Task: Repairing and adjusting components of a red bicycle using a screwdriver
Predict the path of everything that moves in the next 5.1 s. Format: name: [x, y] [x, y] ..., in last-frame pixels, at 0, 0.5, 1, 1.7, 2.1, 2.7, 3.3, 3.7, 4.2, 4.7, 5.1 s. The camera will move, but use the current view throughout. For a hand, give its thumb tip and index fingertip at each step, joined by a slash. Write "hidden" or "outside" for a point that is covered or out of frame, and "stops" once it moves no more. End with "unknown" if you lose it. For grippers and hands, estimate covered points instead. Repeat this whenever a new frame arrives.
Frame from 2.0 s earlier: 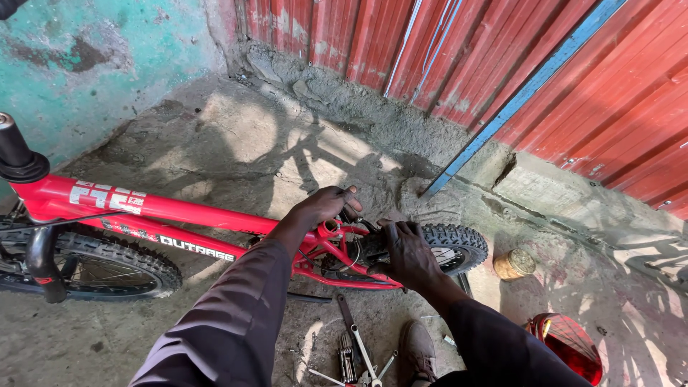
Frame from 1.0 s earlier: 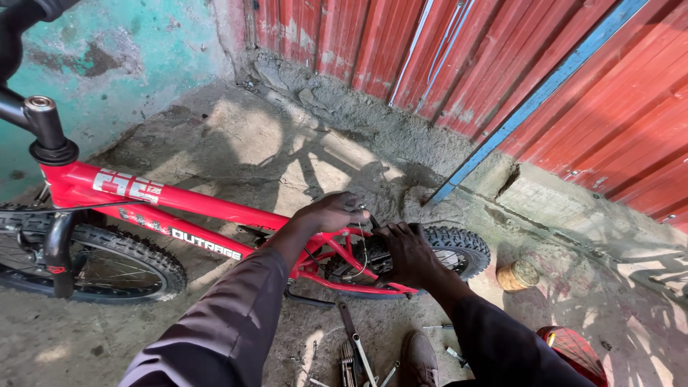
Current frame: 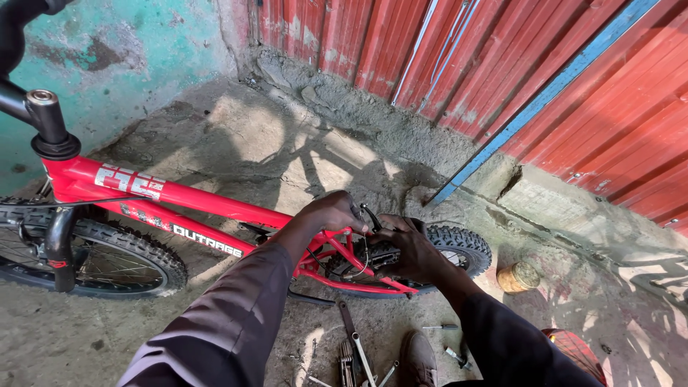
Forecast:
red bicycle: [233, 210] [236, 205] [237, 206] [240, 197] [243, 203] [245, 206] [240, 220] [231, 231] [236, 224] stops
left hand: [362, 228]/[353, 225] [361, 233]/[354, 228] [355, 232]/[350, 229] [373, 234]/[359, 233] [360, 255]/[352, 248] [369, 275]/[362, 264] [381, 245]/[370, 241] [356, 205]/[359, 207] [357, 215]/[361, 215] [366, 217]/[365, 215] [365, 220]/[365, 215]
right hand: [371, 280]/[371, 243] [368, 277]/[377, 268] [367, 275]/[377, 252] [372, 257]/[373, 255] [373, 242]/[369, 240] [378, 246]/[372, 244] [374, 238]/[386, 232] [375, 240]/[378, 239] [375, 235]/[375, 234] stops

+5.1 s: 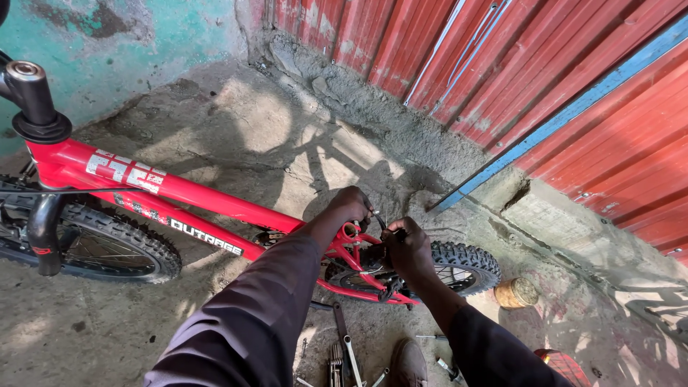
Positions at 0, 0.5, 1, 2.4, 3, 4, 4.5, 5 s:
right hand: [378, 238]/[380, 237] [379, 237]/[376, 241] [372, 237]/[372, 239] [374, 232]/[369, 236] [371, 230]/[368, 232] [375, 219]/[379, 225] stops

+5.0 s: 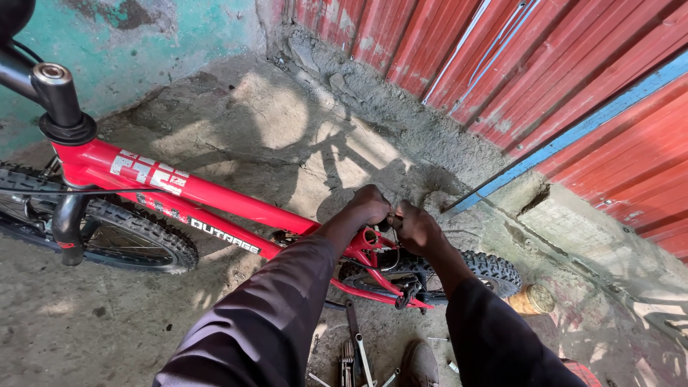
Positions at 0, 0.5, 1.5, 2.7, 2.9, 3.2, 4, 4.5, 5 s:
red bicycle: [254, 210] [251, 210] [253, 196] [246, 212] [254, 205] [267, 208] [268, 220] stops
small silver wrench: hidden hidden hidden hidden hidden [440, 216] [411, 211] [413, 213] [417, 204]
left hand: [385, 207]/[382, 210] [381, 204]/[382, 211] [404, 209]/[399, 208] [398, 216]/[390, 214] [394, 212]/[388, 210] [402, 214]/[391, 211] [411, 217]/[392, 217] [401, 220]/[390, 222] [410, 215]/[396, 212]
right hand: [390, 218]/[399, 222] [398, 215]/[401, 232] [417, 256]/[424, 244] unknown

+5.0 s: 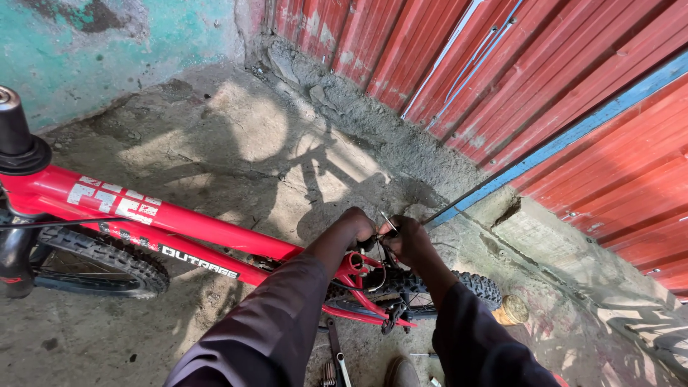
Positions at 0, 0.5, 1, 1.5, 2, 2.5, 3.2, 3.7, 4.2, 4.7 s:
small silver wrench: [389, 223] [386, 225] [385, 228] [384, 229] [384, 225] [383, 228] [399, 228] [393, 214] [395, 211] [386, 208]
right hand: [386, 242]/[383, 234] [382, 238]/[384, 236] [383, 242]/[381, 237] [384, 243]/[380, 236] [381, 232]/[389, 246] [382, 234]/[389, 242] [404, 228]/[403, 231] [389, 204]/[387, 211] [388, 193]/[383, 197] [379, 200]/[377, 205]

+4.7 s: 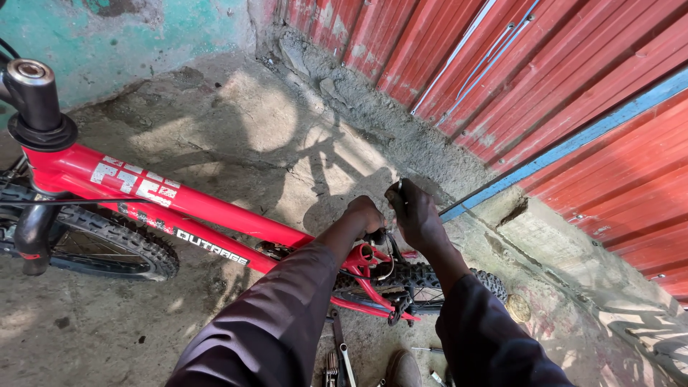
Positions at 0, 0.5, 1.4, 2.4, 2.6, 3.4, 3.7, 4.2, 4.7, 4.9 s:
small silver wrench: [399, 202] [389, 199] [404, 238] [402, 202] [395, 203] [385, 214] [388, 208] [413, 200] [409, 219] [404, 225]
right hand: [393, 194]/[390, 198] [385, 200]/[385, 190] [411, 248]/[413, 244] [399, 204]/[392, 207] [396, 210]/[388, 213] [382, 213]/[388, 220] [386, 217]/[392, 222] [401, 209]/[398, 214] [405, 216]/[416, 206] [402, 219]/[407, 218]

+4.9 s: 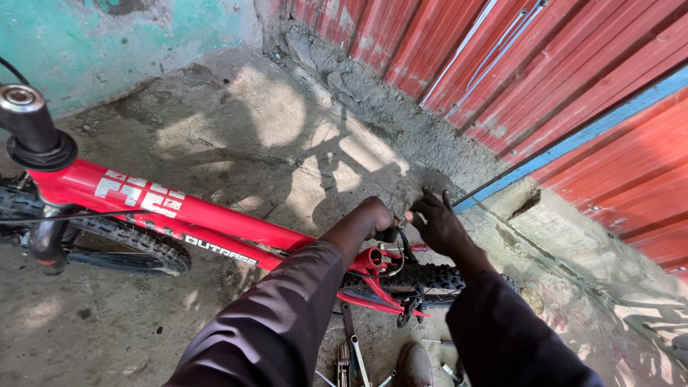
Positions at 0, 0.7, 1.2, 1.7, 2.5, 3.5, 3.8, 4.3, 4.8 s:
red bicycle: [252, 229] [244, 226] [245, 220] [246, 223] [245, 226] [245, 224] [247, 226] [245, 224] [238, 220]
small silver wrench: [410, 220] [414, 224] [408, 226] [407, 220] [405, 223] [408, 218] [408, 219] [407, 218] [430, 212]
right hand: [407, 213]/[413, 213] [417, 224]/[426, 237] [415, 227]/[420, 239] [407, 218]/[414, 222] [405, 226]/[414, 238] [404, 221]/[413, 220] [403, 222]/[411, 223] [406, 224]/[411, 223] [415, 225]/[434, 222]

